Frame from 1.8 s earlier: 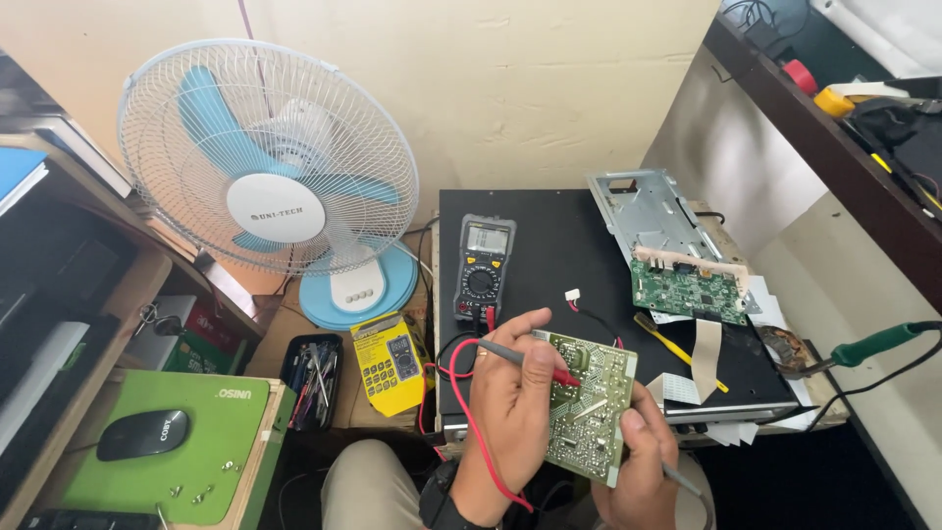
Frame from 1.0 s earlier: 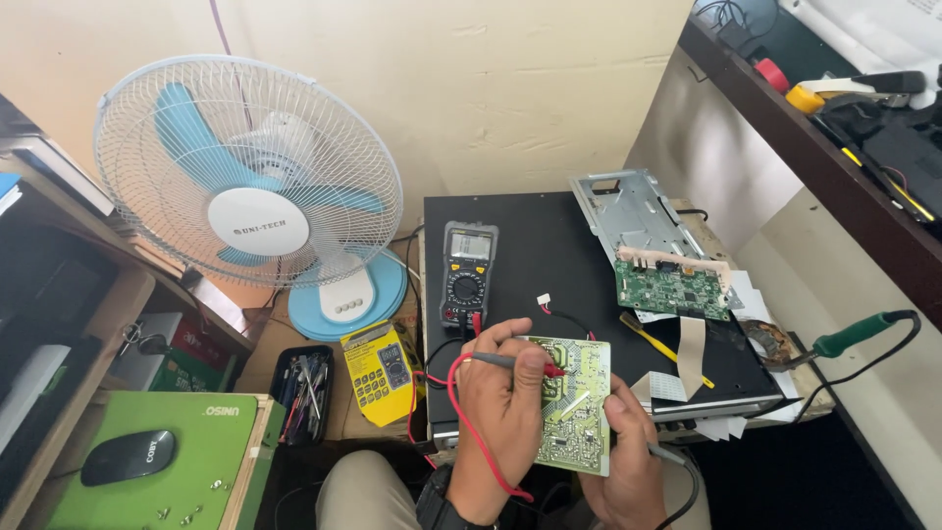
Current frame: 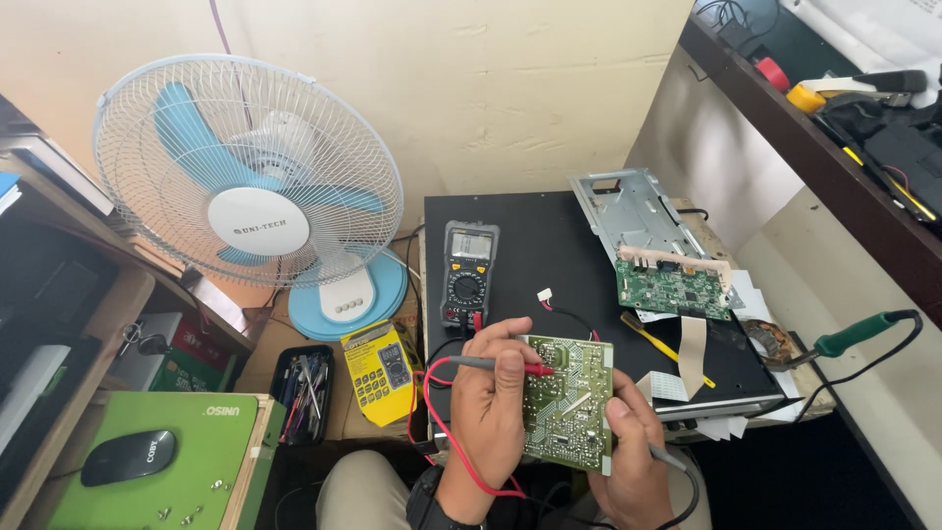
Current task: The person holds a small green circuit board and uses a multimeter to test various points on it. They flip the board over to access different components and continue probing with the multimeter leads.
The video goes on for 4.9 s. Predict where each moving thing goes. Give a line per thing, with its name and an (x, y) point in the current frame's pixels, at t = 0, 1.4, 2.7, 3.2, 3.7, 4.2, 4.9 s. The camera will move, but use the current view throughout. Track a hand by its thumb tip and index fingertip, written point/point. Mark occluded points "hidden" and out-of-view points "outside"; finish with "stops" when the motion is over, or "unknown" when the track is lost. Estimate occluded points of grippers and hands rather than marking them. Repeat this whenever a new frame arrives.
small green circuit board: (564, 402) (551, 388) (551, 387) (560, 386) stops
red multimeter probe: (503, 365) (496, 354) (507, 359) (519, 363) (528, 357) stops
black multimeter probe: (658, 453) (612, 390) (598, 375) (615, 375) (617, 384) stops
left hand: (509, 352)/(540, 370) (513, 337)/(520, 362) (534, 357)/(526, 356) (546, 359)/(539, 362) (554, 355)/(549, 351) stops
right hand: (608, 401)/(584, 373) (585, 370)/(561, 359) (575, 368)/(573, 348) (587, 366)/(583, 346) (592, 374)/(587, 363) (594, 378)/(586, 373) (595, 380)/(585, 374)

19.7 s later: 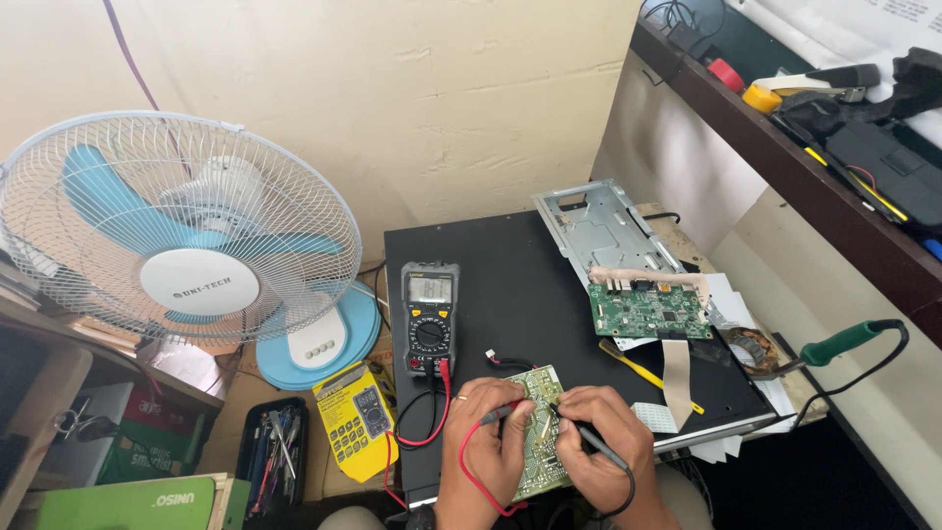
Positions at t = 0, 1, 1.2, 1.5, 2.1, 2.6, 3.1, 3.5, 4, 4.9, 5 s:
small green circuit board: (540, 433) (540, 433) (540, 434) (540, 434) (540, 432) (541, 433) (539, 433) (525, 432) (525, 432) (520, 420) (517, 423)
red multimeter probe: (503, 411) (504, 411) (503, 411) (504, 411) (504, 410) (503, 410) (484, 417) (459, 472) (420, 523) outside outside
black multimeter probe: (593, 437) (593, 438) (593, 438) (593, 438) (593, 438) (593, 437) (608, 423) (620, 467) (437, 516) outside outside
left hand: (528, 401)/(525, 401) (528, 401)/(525, 401) (528, 402)/(525, 402) (528, 400)/(526, 401) (528, 400)/(525, 401) (527, 400)/(525, 401) (517, 403)/(517, 393) (496, 440)/(505, 414) outside/(443, 497) outside/(416, 521) outside/(419, 520)
right hand: (572, 420)/(562, 419) (570, 420)/(562, 418) (570, 420)/(562, 418) (570, 421)/(561, 419) (571, 420)/(561, 419) (569, 419)/(562, 419) (579, 402)/(573, 385) (587, 445)/(572, 420) outside/(428, 529) (486, 459)/(511, 385) (488, 461)/(509, 386)

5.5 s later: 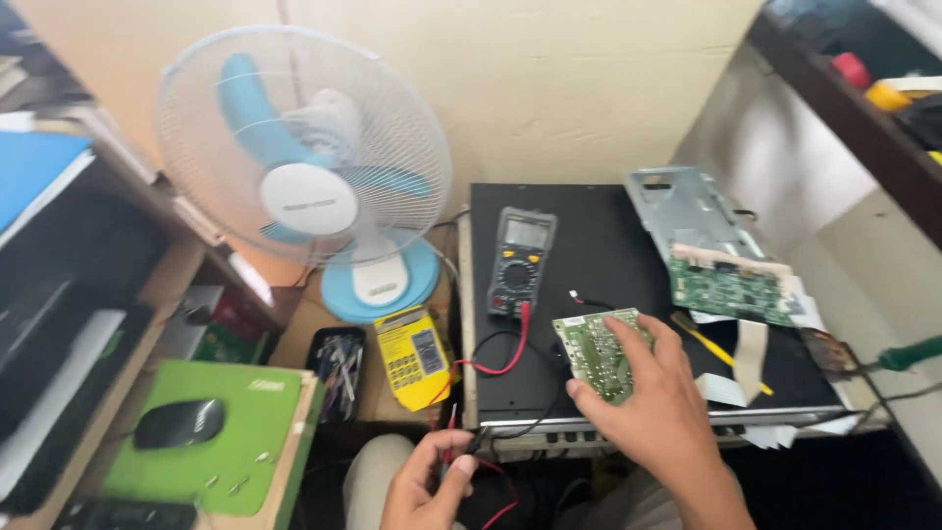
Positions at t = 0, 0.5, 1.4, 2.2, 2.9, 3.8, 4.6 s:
small green circuit board: (608, 356) (601, 299) (594, 259) stops
red multimeter probe: (446, 453) (452, 466) (425, 467) hidden hidden hidden hidden
grey digital multimeter: (520, 262) (520, 262) (520, 262) (520, 262) (520, 262) (500, 250) (391, 339)
left hand: (467, 459)/(470, 439) (476, 471)/(479, 447) (449, 470)/(452, 446) outside/(314, 490) (432, 503)/(428, 469) (526, 283)/(487, 257) (415, 358)/(396, 351)
right hand: (577, 388)/(607, 324) (569, 317)/(602, 271) (543, 348)/(545, 324) outside/(353, 500) (456, 505)/(438, 460) (592, 461)/(581, 445) (552, 444)/(542, 433)

